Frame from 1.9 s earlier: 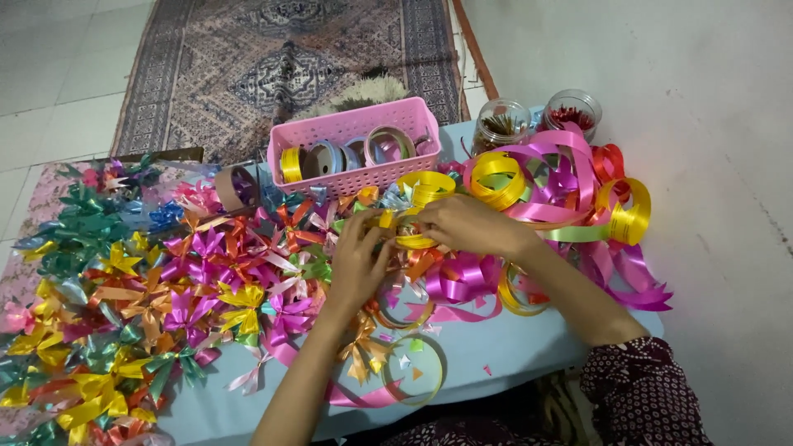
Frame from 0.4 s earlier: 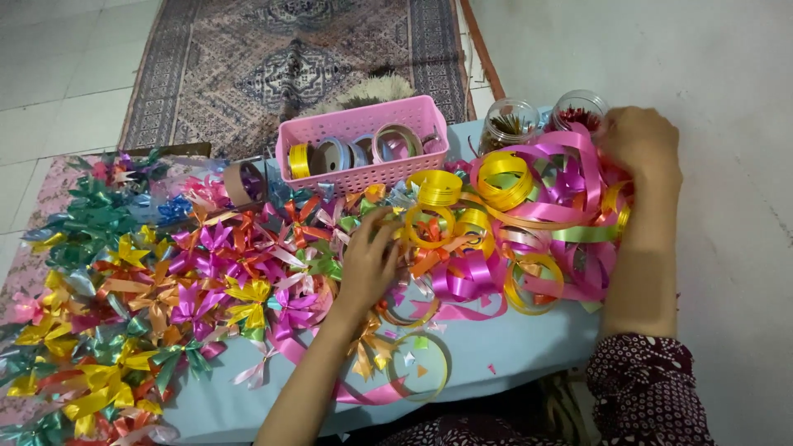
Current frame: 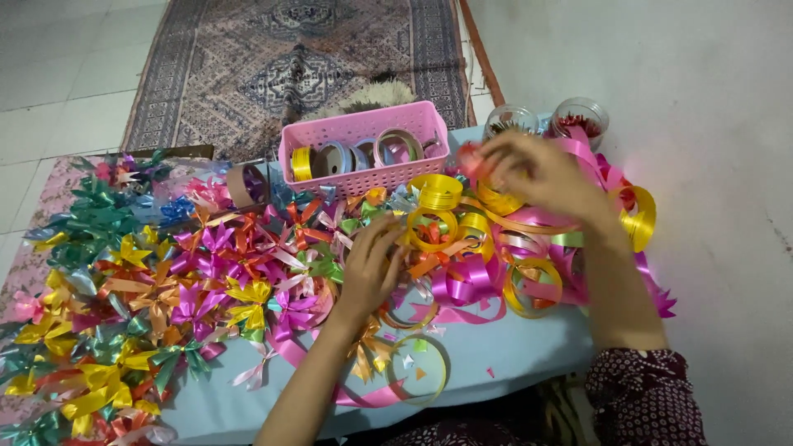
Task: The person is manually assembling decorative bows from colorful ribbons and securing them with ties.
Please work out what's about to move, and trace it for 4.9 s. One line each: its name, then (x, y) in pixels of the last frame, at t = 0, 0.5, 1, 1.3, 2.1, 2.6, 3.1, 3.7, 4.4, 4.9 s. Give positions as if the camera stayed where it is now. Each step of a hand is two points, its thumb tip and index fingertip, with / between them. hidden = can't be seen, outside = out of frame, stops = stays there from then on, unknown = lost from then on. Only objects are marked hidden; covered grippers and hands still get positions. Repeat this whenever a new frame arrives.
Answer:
red-orange ribbon strip: (472, 161) (419, 257) (411, 241) (406, 234) (405, 200) (411, 221) (410, 221) (401, 219) (410, 234) (420, 243)
left hand: (405, 247)/(406, 227) (403, 254)/(403, 262) (375, 245)/(379, 254) (367, 249)/(375, 243) (397, 227)/(391, 219) (413, 237)/(403, 240) (412, 236)/(407, 237) (415, 235)/(405, 232) (417, 236)/(403, 240) (419, 247)/(405, 249)
right hand: (498, 177)/(476, 153) (422, 248)/(408, 236) (452, 230)/(444, 230) (454, 231)/(445, 229) (434, 231)/(430, 227) (425, 235)/(430, 232) (421, 235)/(427, 231) (416, 240)/(417, 217) (424, 244)/(423, 243) (420, 235)/(421, 235)

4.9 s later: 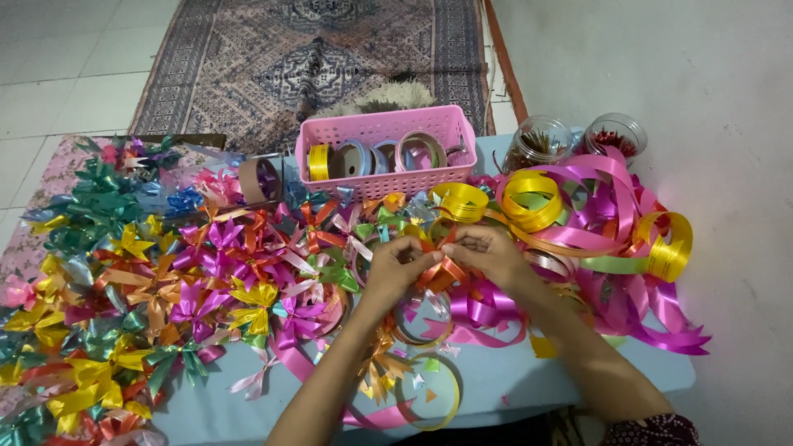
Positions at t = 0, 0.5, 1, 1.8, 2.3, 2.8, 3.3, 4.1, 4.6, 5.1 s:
left hand: (438, 261)/(424, 261) (438, 260)/(425, 263) (446, 272)/(438, 274) (436, 261)/(436, 254) (429, 263)/(436, 250) (424, 249)/(434, 250) (442, 263)/(439, 256) stops
right hand: (441, 248)/(443, 248) (445, 249)/(446, 244) (467, 219)/(451, 230) (448, 249)/(445, 242) (447, 256)/(444, 248) stops

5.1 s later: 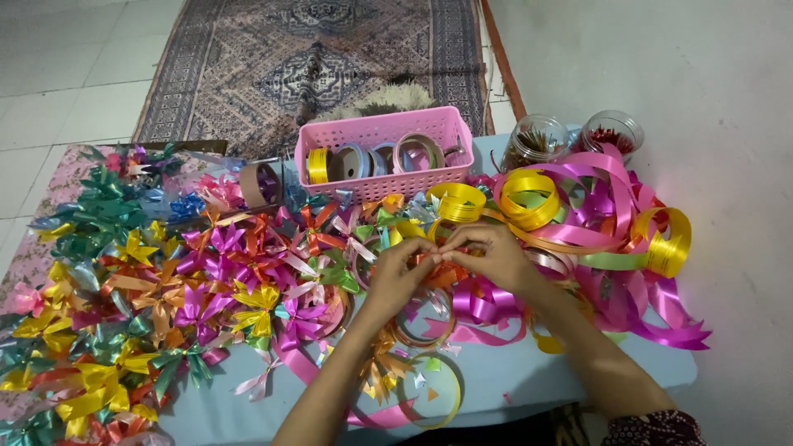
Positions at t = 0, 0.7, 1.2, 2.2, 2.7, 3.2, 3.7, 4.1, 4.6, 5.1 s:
gold twist tie: hidden hidden hidden (525, 142) (489, 158) (437, 231) (439, 235) (437, 229) (437, 239) (442, 232)
right hand: (447, 257)/(444, 252) (547, 124)/(546, 123) (528, 154)/(528, 149) (540, 147)/(531, 146) (494, 166)/(489, 138) (443, 236)/(437, 207) (443, 241)/(441, 237) (447, 228)/(447, 218) (441, 231)/(444, 226) (444, 233)/(444, 236)

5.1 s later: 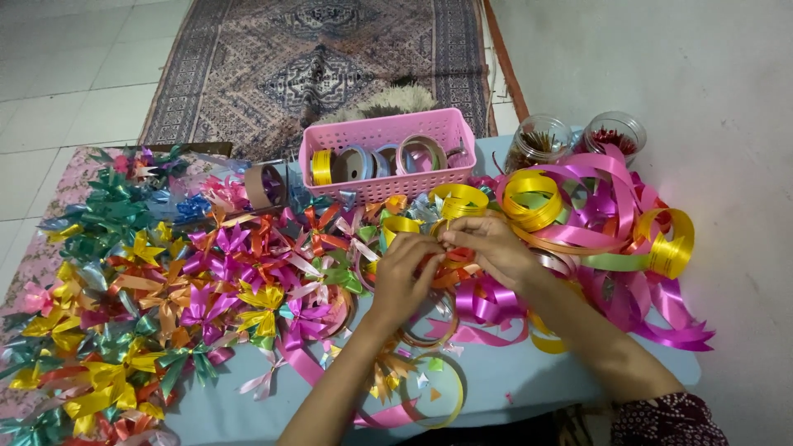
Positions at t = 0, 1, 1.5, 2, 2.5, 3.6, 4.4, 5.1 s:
red-orange ribbon strip: (455, 258) (411, 225) (412, 226) (421, 229) (430, 232) (439, 236) (435, 239) (441, 251)
gold twist tie: (444, 233) (428, 234) (422, 243) (423, 243) (427, 245) (432, 245) (427, 246) hidden
left hand: (444, 255)/(445, 252) (405, 230)/(405, 231) (407, 229)/(406, 232) (417, 236)/(414, 234) (427, 244)/(421, 236) (432, 247)/(426, 244) (430, 242)/(426, 246) (440, 250)/(438, 248)
right hand: (446, 234)/(446, 236) (455, 232)/(449, 223) (440, 249)/(436, 243) (438, 247)/(439, 237) (440, 244)/(454, 220) (436, 245)/(452, 201) (431, 248)/(443, 204) (443, 244)/(444, 242)

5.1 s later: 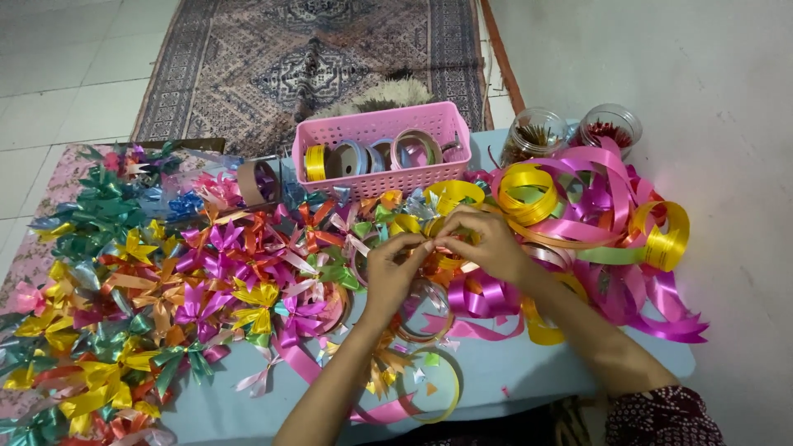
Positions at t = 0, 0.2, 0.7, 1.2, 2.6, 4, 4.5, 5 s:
red-orange ribbon strip: (436, 248) (437, 244) (438, 242) (439, 243) (439, 245) (449, 257) (452, 263) (405, 243)
gold twist tie: hidden hidden hidden hidden (431, 248) (441, 234) (437, 235) (434, 236)
left hand: (436, 247)/(433, 245) (434, 245)/(431, 242) (429, 243)/(429, 240) (432, 245)/(426, 240) (437, 250)/(433, 243) (439, 249)/(444, 250) (442, 256)/(446, 255) (418, 237)/(417, 234)

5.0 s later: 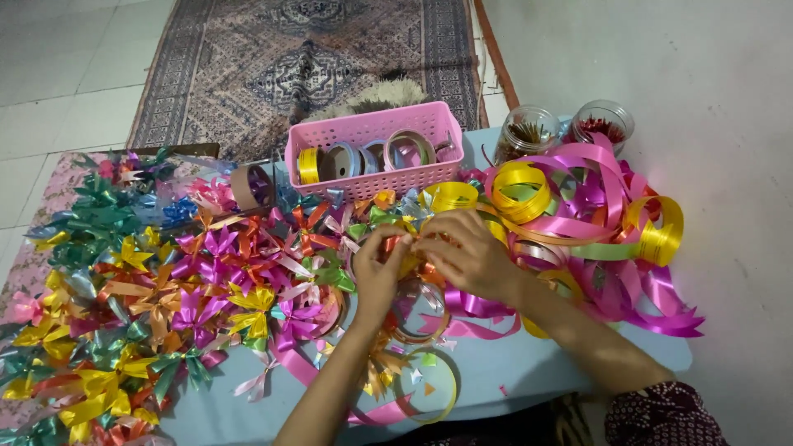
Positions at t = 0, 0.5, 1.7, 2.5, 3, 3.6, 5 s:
red-orange ribbon strip: (396, 244) (427, 247) (416, 254) (429, 249) stops
gold twist tie: (426, 236) (423, 237) (423, 254) (425, 243) hidden hidden hidden
left hand: (410, 238)/(409, 235) (417, 242)/(417, 239) (420, 251)/(417, 249) (428, 249)/(427, 249) (427, 246)/(425, 247) (421, 246)/(419, 243) (424, 251)/(427, 246)
right hand: (428, 248)/(417, 242) (442, 224)/(435, 237) (434, 256)/(426, 246) (431, 246)/(432, 241) (427, 245)/(423, 243) (428, 246)/(423, 240) (424, 251)/(422, 241)

